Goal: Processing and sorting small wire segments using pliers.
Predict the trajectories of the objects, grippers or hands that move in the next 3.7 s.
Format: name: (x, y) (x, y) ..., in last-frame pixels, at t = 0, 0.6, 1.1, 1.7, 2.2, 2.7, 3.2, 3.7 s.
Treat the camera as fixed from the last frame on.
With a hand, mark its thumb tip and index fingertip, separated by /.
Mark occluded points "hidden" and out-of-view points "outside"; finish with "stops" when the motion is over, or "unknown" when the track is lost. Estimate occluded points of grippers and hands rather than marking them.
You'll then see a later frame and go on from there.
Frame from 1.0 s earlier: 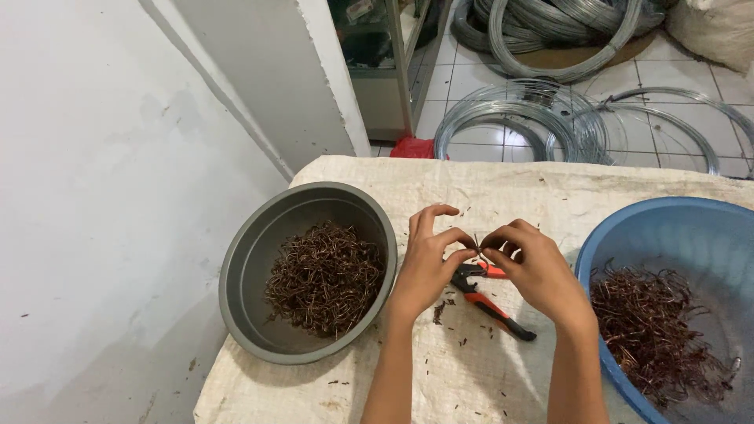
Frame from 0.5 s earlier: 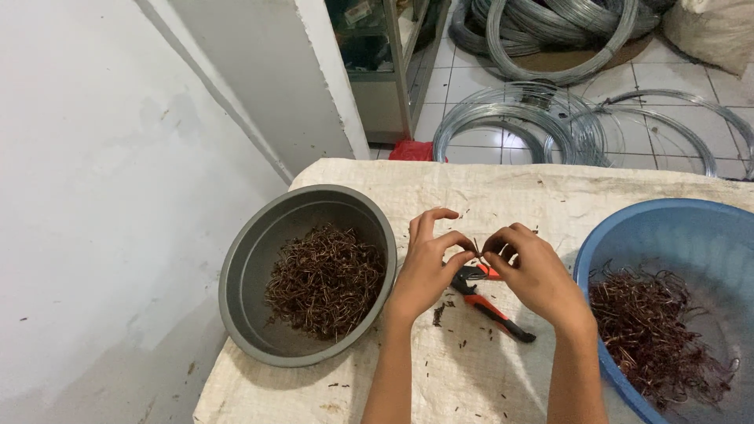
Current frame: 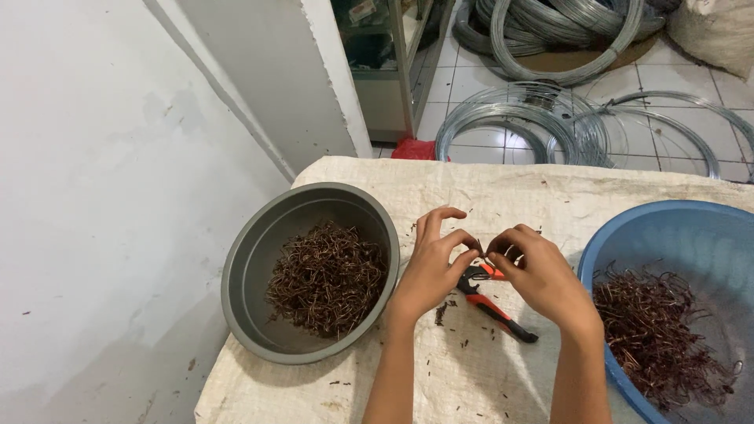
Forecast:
left hand: (476, 255)/(474, 253) (479, 259)/(475, 255) (477, 255)/(475, 251) (484, 265)/(477, 258) (487, 278)/(478, 261) (485, 280)/(478, 277) (479, 286)/(476, 281) (476, 275)/(469, 273)

